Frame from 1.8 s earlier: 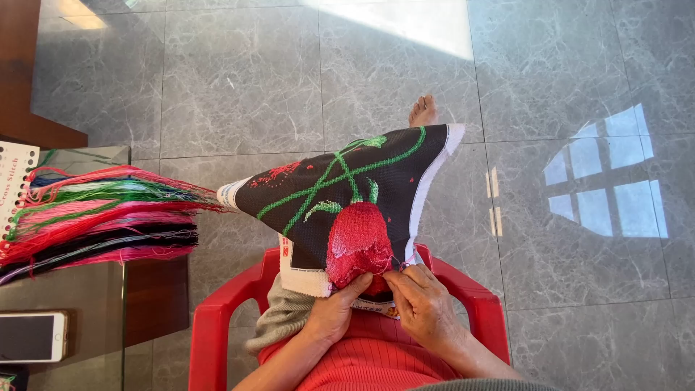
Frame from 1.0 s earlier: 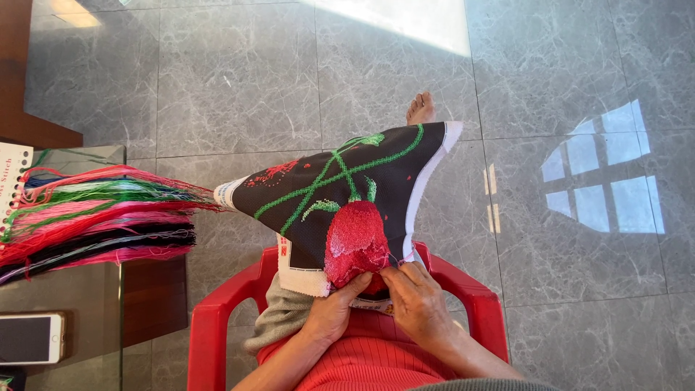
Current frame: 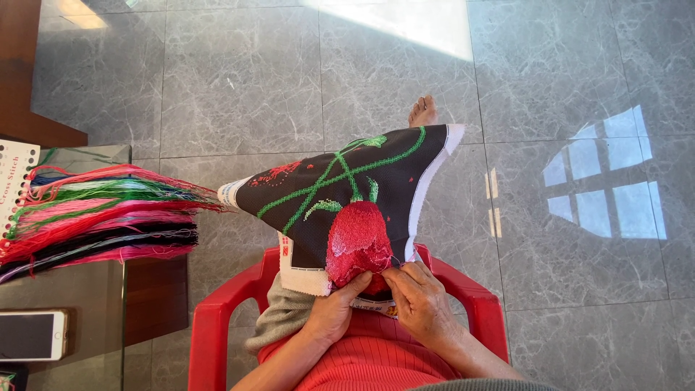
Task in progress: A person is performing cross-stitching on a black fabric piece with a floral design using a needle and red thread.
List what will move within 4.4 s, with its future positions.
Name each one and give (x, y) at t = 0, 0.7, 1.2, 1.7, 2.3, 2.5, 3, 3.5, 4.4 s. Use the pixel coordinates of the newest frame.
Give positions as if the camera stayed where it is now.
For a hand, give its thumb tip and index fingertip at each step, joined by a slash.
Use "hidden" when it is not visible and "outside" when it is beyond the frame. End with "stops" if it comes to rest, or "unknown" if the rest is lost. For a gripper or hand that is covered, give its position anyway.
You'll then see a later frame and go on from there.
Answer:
needle with red thread: (383, 270) (383, 269) (381, 268) (379, 272) (377, 273) (375, 274) (374, 275) (379, 275) (372, 281)
left hand: (370, 276)/(363, 258) (371, 276)/(363, 259) (375, 278)/(369, 261) (369, 276)/(365, 262) (368, 276)/(365, 260) (368, 275)/(365, 261) (368, 276)/(369, 260) (371, 278)/(370, 264) (379, 276)/(376, 282)
right hand: (389, 278)/(382, 271) (388, 278)/(382, 271) (386, 275)/(383, 271) (388, 277)/(381, 273) (387, 278)/(380, 276) (386, 277)/(379, 276) (382, 281)/(378, 276) (391, 279)/(386, 277) (378, 280)/(378, 285)

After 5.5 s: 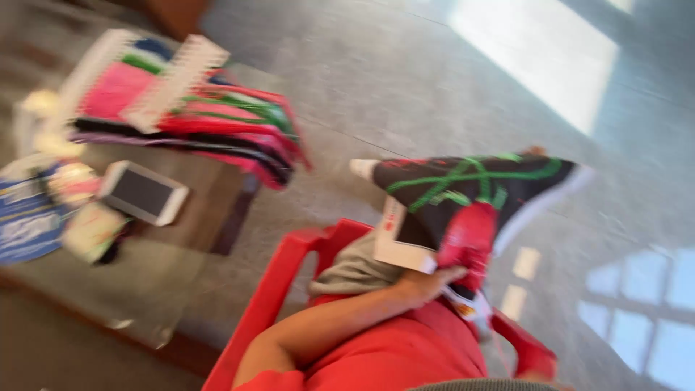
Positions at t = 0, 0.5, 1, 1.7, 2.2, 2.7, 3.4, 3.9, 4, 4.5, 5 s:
left hand: (467, 269)/(461, 271) (477, 275)/(470, 260) (468, 278)/(463, 259) (462, 280)/(457, 267) (463, 281)/(463, 267) (462, 282)/(461, 265) (455, 287)/(454, 279) (462, 284)/(455, 271) (467, 282)/(461, 258) (453, 285)/(453, 271) (456, 280)/(460, 263)

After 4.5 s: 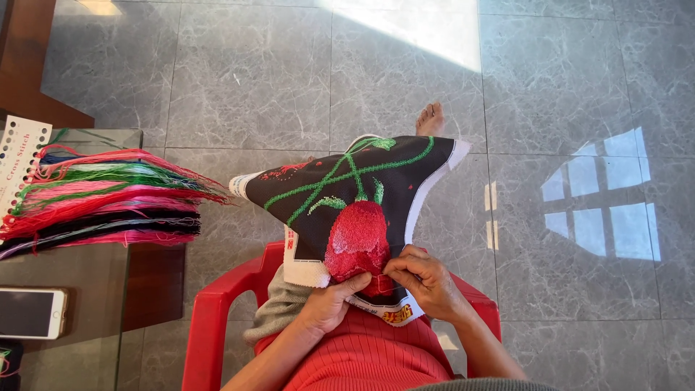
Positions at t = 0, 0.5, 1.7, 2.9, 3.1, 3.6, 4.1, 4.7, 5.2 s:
left hand: (369, 278)/(368, 262) (365, 276)/(367, 256) (365, 275)/(367, 256) (365, 273)/(366, 255) (365, 272)/(366, 257) (366, 274)/(369, 260) (368, 275)/(370, 259) (371, 273)/(375, 260) (378, 265)/(381, 261)

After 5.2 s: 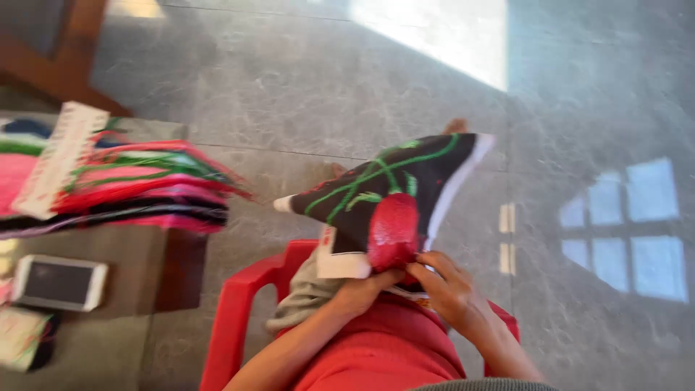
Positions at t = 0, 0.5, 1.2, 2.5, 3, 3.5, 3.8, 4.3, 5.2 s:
black floral cross-stitch fabric: (387, 199) (400, 195) (401, 185) (378, 201) (410, 201) (402, 193) (408, 196) stops
needle with red thread: hidden hidden hidden hidden hidden hidden (414, 279) (423, 263) (422, 266)
left hand: (403, 269)/(406, 265) (418, 251)/(413, 249) (415, 245)/(413, 235) (403, 246)/(402, 242) (430, 251)/(416, 236) (416, 253)/(409, 233) (412, 263)/(406, 254) (409, 267)/(405, 252) (414, 271)/(408, 254)
right hand: (420, 277)/(413, 269) (424, 279)/(420, 272) (426, 244)/(423, 252) unknown

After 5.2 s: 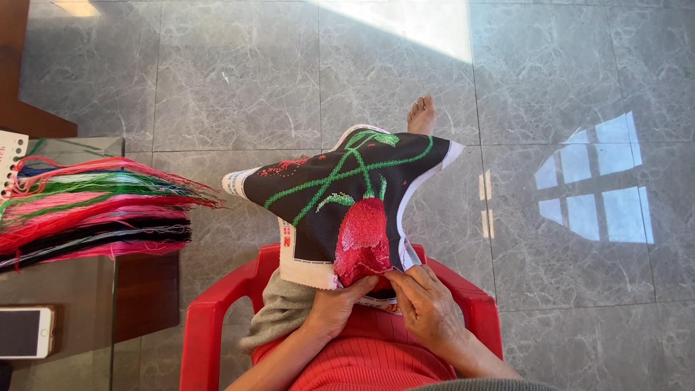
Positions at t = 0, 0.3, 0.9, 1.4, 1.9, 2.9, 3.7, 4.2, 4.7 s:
right hand: (395, 283)/(387, 270) (398, 283)/(385, 270) (393, 284)/(384, 266) (395, 279)/(386, 276) (391, 276)/(381, 275) (396, 278)/(389, 275) (379, 306)/(375, 308) (596, 335)/(585, 334) (682, 321)/(652, 307)

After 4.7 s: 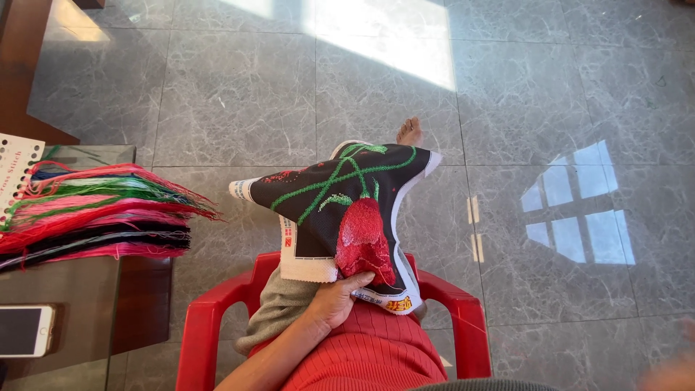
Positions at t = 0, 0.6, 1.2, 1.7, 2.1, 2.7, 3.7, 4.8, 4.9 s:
right hand: (641, 306)/(615, 295) (375, 287)/(380, 290) (389, 279)/(384, 267) (390, 277)/(381, 267) (389, 275)/(380, 267) (390, 276)/(380, 268) (385, 272)/(379, 272) (382, 272)/(378, 271) (379, 272)/(380, 271)

